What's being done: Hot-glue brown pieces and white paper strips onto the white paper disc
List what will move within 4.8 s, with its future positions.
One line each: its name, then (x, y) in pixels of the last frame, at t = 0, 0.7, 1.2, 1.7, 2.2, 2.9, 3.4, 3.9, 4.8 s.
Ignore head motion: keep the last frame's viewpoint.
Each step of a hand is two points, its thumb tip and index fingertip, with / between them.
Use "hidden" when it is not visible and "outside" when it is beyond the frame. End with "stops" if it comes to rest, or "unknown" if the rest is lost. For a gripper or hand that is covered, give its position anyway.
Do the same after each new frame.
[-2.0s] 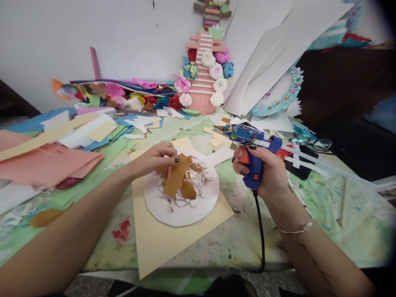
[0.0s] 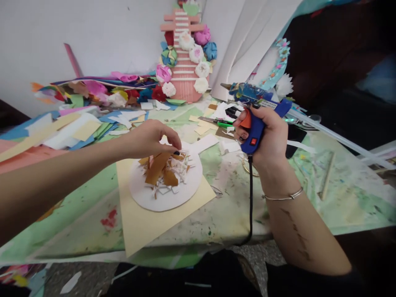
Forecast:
blue hot glue gun: (256, 106) (240, 119) (233, 124) (210, 142) (216, 134) (215, 138) (217, 137) (219, 132) (231, 125)
small white paper scrap: (181, 151) (185, 148) (185, 151) (184, 147) (177, 127) (175, 125) (176, 126) (174, 129) (184, 154)
left hand: (187, 148)/(187, 148) (189, 144)/(192, 147) (190, 146)/(191, 148) (186, 145)/(188, 146) (184, 130)/(185, 128) (182, 128)/(182, 123) (183, 130)/(181, 126) (181, 134)/(180, 131) (189, 150)/(192, 152)
right hand: (262, 100)/(257, 114) (240, 117)/(239, 125) (229, 126)/(230, 132) (211, 148)/(215, 154) (213, 139)/(216, 145) (209, 144)/(215, 153) (209, 143)/(213, 151) (211, 136)/(213, 143) (221, 131)/(222, 136)

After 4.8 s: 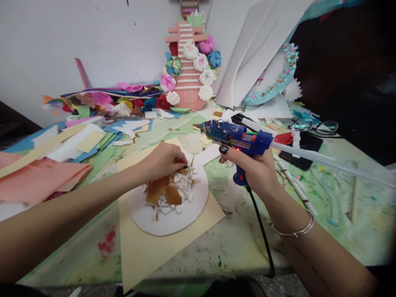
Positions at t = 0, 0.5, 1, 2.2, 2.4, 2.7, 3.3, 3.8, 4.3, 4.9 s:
blue hot glue gun: (241, 140) (242, 139) (244, 137) (240, 140) (247, 137) (320, 103) (331, 105) (321, 104) (293, 113) (237, 144)
wide white paper strip: hidden hidden hidden hidden hidden hidden (238, 163) (241, 157) (190, 197) (172, 181)
left hand: (194, 162)/(197, 165) (192, 166)/(196, 168) (197, 152)/(199, 147) (181, 168)/(188, 172) (179, 167)/(188, 167) (187, 157)/(192, 157) (251, 156)/(242, 157) (255, 144)/(255, 143) (194, 179)/(200, 174) (173, 170)/(179, 168)
right hand: (230, 146)/(232, 152) (232, 145)/(235, 153) (234, 143)/(236, 148) (230, 146)/(232, 152) (237, 141)/(239, 149) (308, 106)/(305, 118) (335, 94)/(319, 112) (325, 98)/(305, 114) (289, 110)/(286, 122) (237, 153)/(239, 156)

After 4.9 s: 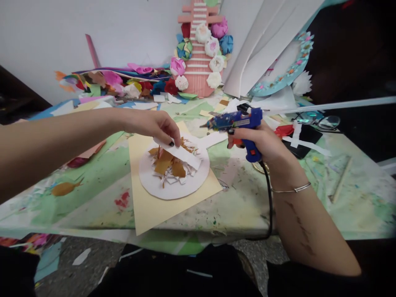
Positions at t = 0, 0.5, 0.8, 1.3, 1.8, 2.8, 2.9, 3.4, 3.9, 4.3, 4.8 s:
blue hot glue gun: (241, 123) (224, 150) (222, 149) (222, 150) (224, 148) (229, 146) (230, 146) (229, 145) (235, 142) (236, 137) (233, 129)
wide white paper strip: (180, 153) (179, 150) (182, 151) (182, 151) (196, 156) (201, 157) (201, 157) (201, 157) (200, 156) (188, 153) (180, 150)
left hand: (182, 144)/(186, 145) (178, 139)/(178, 140) (178, 138)/(177, 138) (180, 137)/(179, 136) (201, 164)/(201, 158) (205, 163)/(203, 166) (205, 164)/(203, 167) (207, 167)/(203, 171) (207, 175)/(208, 168) (186, 138)/(191, 137) (170, 134)/(167, 137)
right hand: (240, 131)/(241, 135) (232, 163)/(235, 164) (228, 160)/(236, 162) (230, 162)/(230, 159) (232, 161)/(236, 160) (238, 161)/(241, 159) (238, 160)/(242, 159) (237, 160)/(243, 159) (240, 155)/(246, 157) (242, 151)/(248, 152) (233, 137)/(236, 144)

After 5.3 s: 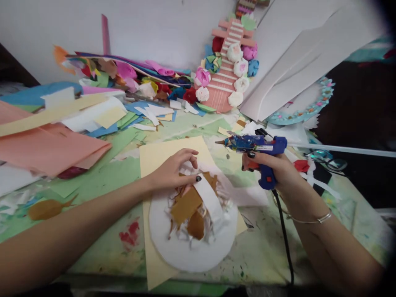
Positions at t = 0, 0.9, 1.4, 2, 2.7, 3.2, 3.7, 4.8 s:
blue hot glue gun: (260, 147) (258, 164) (257, 166) (246, 177) (246, 185) (240, 184) (239, 187) (249, 178)
white paper disc with handle and glued scraps: (193, 214) (189, 228) stops
wide white paper strip: (209, 199) (208, 216) (207, 218) (208, 219) (206, 219) stops
left hand: (207, 175)/(204, 169) (203, 186)/(203, 183) (202, 188)/(201, 188) (200, 205)/(214, 205) (196, 209)/(220, 199) (200, 209)/(202, 218) (197, 196)/(193, 196) (195, 188)/(191, 193)
right hand: (256, 153)/(257, 160) (250, 172)/(251, 175) (249, 175)/(250, 174) (242, 192)/(233, 183) (240, 201)/(237, 187) (235, 196)/(230, 193) (235, 201)/(226, 198) (242, 190)/(233, 183)

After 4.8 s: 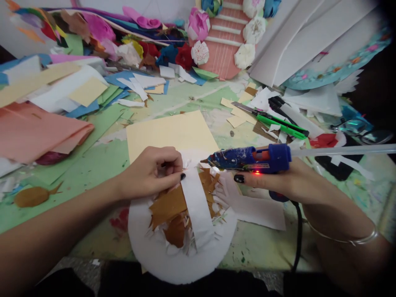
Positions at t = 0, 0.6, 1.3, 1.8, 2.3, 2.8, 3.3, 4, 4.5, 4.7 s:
blue hot glue gun: (254, 159) (260, 161) (269, 156) (276, 150) (284, 148) (290, 146) (314, 139) hidden hidden hidden
white paper disc with handle and glued scraps: (183, 214) (183, 214) (183, 214) (183, 214) (183, 214) (183, 214) (183, 214) (180, 211) (184, 190) (181, 190)
wide white paper strip: (197, 205) (197, 208) (197, 208) (195, 211) (195, 211) (195, 211) (195, 211) (192, 202) (192, 180) (189, 180)
left hand: (187, 173)/(182, 179) (190, 170)/(199, 175) (198, 165)/(196, 169) (191, 145)/(185, 144) (179, 144)/(176, 132) (164, 180)/(159, 175) (168, 155)/(148, 141) (155, 274)/(151, 205) (173, 245)/(158, 192) (181, 244)/(163, 197)
right hand: (243, 175)/(233, 165) (249, 180)/(237, 168) (255, 177)/(240, 161) (263, 170)/(263, 163) (272, 165)/(285, 175) (277, 164)/(284, 172) (295, 151)/(299, 162) unknown

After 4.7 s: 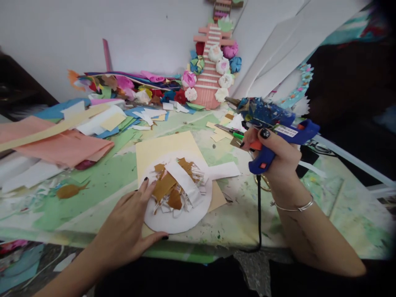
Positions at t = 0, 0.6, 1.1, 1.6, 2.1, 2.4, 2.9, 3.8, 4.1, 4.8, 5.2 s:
blue hot glue gun: (272, 125) (222, 140) (211, 150) (202, 156) (200, 162) (204, 157) (199, 166) (197, 169) (199, 166) (204, 159) (225, 142)
white paper disc with handle and glued scraps: (176, 189) (187, 170) (181, 156) stops
wide white paper strip: (183, 181) (189, 156) (180, 146) stops
narrow bent white paper strip: hidden hidden hidden hidden hidden hidden hidden hidden hidden (215, 83) (115, 155)
left hand: (173, 224)/(163, 180) (197, 198)/(190, 172) (206, 185)/(201, 170) (240, 197)/(234, 214) (244, 200)/(235, 218) (172, 125)/(172, 144) (199, 115)/(196, 116) (253, 115)/(254, 113) unknown
right hand: (267, 130)/(262, 140) (222, 147)/(223, 155) (218, 158)/(222, 153) (219, 162)/(217, 157) (214, 166)/(212, 160) (215, 165)/(215, 159) (212, 173)/(212, 166) (211, 171)/(211, 168) (211, 168)/(212, 167) (219, 164)/(218, 160) (226, 148)/(233, 151)

